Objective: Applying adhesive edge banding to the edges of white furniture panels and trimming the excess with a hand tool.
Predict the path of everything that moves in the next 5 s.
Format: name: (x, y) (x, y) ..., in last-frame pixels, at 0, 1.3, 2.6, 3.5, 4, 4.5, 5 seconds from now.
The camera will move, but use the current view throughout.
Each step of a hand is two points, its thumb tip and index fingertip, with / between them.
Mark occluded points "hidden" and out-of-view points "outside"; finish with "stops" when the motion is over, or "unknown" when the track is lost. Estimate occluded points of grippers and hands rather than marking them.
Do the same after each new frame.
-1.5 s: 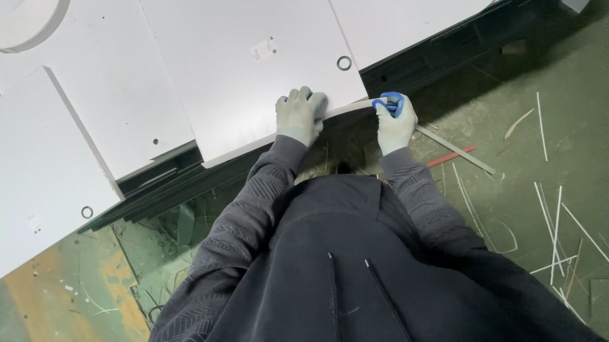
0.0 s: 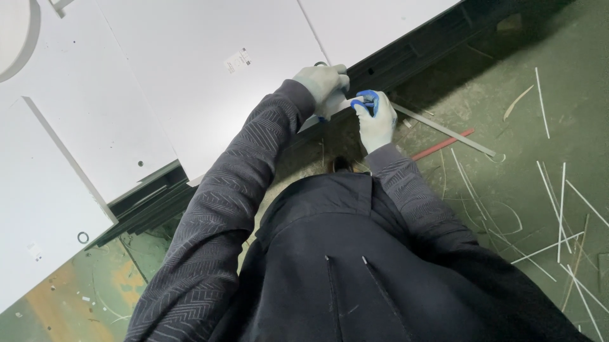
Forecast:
white edge banding strip: (306, 124) (313, 120) (273, 139) (252, 159) (252, 152) stops
left hand: (318, 110)/(339, 92) (334, 108)/(339, 94) (311, 139)/(301, 149) (212, 170)/(189, 156) (198, 174)/(193, 157) (193, 180)/(189, 160) (207, 214)/(194, 199)
right hand: (355, 101)/(362, 94) (358, 100)/(360, 95) (360, 95)/(343, 114) (241, 168)/(224, 135) (241, 160)/(227, 123) (242, 158)/(227, 123) (223, 201)/(210, 168)

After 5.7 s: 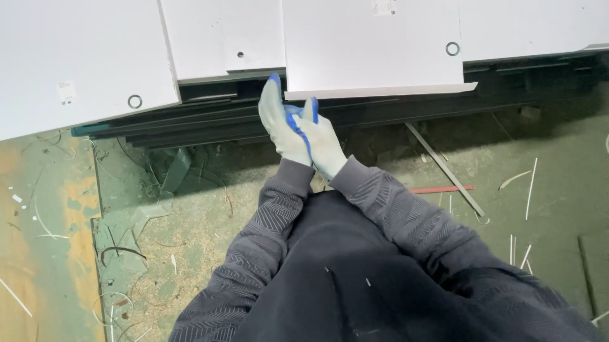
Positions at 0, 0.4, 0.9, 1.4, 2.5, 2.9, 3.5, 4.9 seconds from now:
left hand: (306, 98)/(263, 78) (301, 92)/(278, 110) (311, 91)/(304, 82) (310, 96)/(306, 86) (286, 86)/(269, 62) (297, 96)/(283, 69) (300, 100)/(295, 86) (302, 101)/(295, 79)
right hand: (290, 116)/(286, 109) (345, 94)/(333, 111) (331, 88)/(326, 103) (320, 83)/(316, 98) (323, 82)/(315, 101) (311, 77)/(316, 106) (298, 88)/(305, 100) (308, 91)/(299, 112)

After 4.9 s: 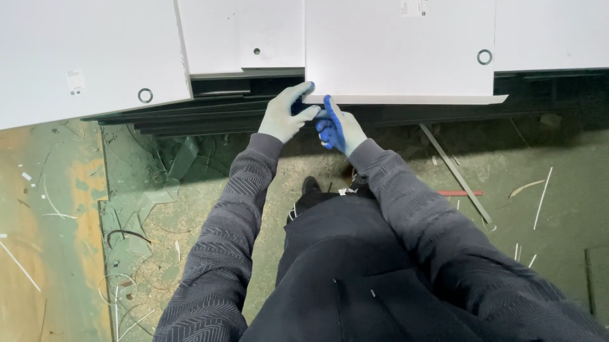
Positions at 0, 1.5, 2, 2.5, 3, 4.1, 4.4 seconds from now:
left hand: (317, 106)/(310, 82) (337, 113)/(346, 96) (359, 123)/(361, 86) (380, 101)/(384, 80) (396, 99)/(390, 71) (418, 97)/(432, 59) (419, 93)/(433, 62)
right hand: (323, 95)/(312, 116) (365, 103)/(375, 95) (373, 113)/(394, 74) (400, 107)/(417, 84) (392, 95)/(409, 92) (421, 85)/(431, 87) (420, 96)/(429, 92)

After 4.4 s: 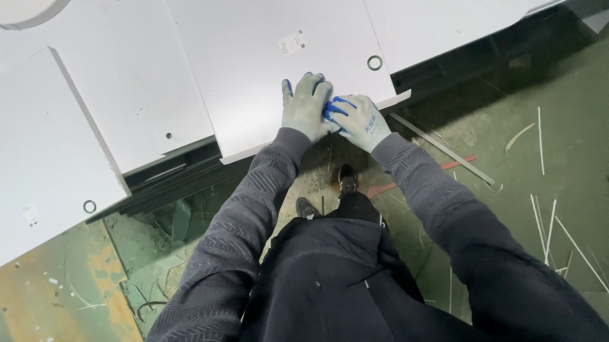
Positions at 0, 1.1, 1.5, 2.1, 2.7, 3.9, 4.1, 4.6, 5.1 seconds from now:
white edge banding strip: (316, 127) (304, 138) (308, 136) (307, 138) (307, 131) (310, 133) (308, 134) (308, 130) (311, 128)
left hand: (330, 118)/(330, 86) (359, 111)/(362, 86) (389, 115)/(377, 70) (385, 104)/(389, 62) (387, 111)/(380, 67) (388, 108)/(390, 97) (386, 112)/(389, 99) (384, 110)/(384, 87) (386, 102)/(373, 77)
right hand: (322, 128)/(332, 118) (360, 114)/(357, 101) (376, 114)/(377, 82) (386, 103)/(376, 95) (379, 112)/(398, 57) (388, 90)/(388, 104) (387, 92)/(387, 106) (407, 80)/(390, 107) (404, 112)/(381, 119)

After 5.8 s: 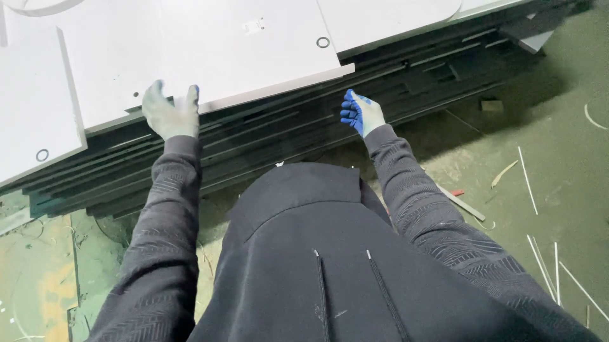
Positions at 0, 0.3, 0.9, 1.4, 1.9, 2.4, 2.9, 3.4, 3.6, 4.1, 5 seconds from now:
left hand: (196, 89)/(166, 86) (212, 106)/(205, 118) (302, 97)/(291, 101) (240, 88)/(248, 112) (225, 104)/(219, 120) (209, 114)/(178, 107) (203, 112)/(187, 109) (184, 117)/(173, 111) (208, 109)/(201, 116) (203, 105)/(183, 104) (189, 109)/(190, 115)
right hand: (345, 89)/(345, 94) (310, 77)/(315, 88) (293, 88)/(299, 94) (300, 94)/(301, 108) (260, 113)/(275, 116) (300, 89)/(330, 45) (307, 89)/(327, 56) (269, 88)/(281, 41) (218, 111)/(221, 62) (219, 114)/(220, 76) (218, 112)/(220, 76)

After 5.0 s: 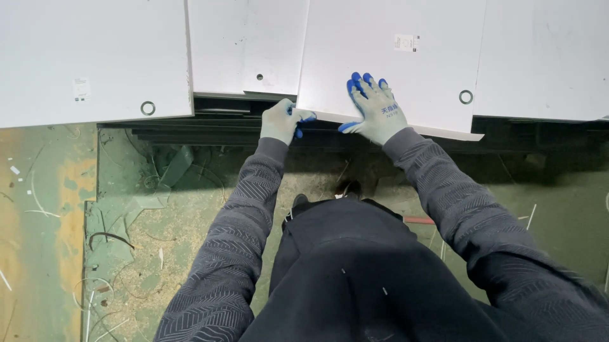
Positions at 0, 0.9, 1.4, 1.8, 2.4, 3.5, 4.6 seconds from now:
left hand: (306, 111)/(301, 114) (358, 134)/(349, 133) (382, 125)/(368, 130) (365, 123)/(355, 130) (315, 109)/(314, 119) (385, 127)/(374, 132) (329, 102)/(328, 115)
right hand: (336, 129)/(349, 85) (402, 155)/(396, 154) (389, 129)/(389, 132) (420, 131)/(413, 138) (452, 132)/(442, 138) (399, 124)/(392, 136) (445, 117)/(422, 128)

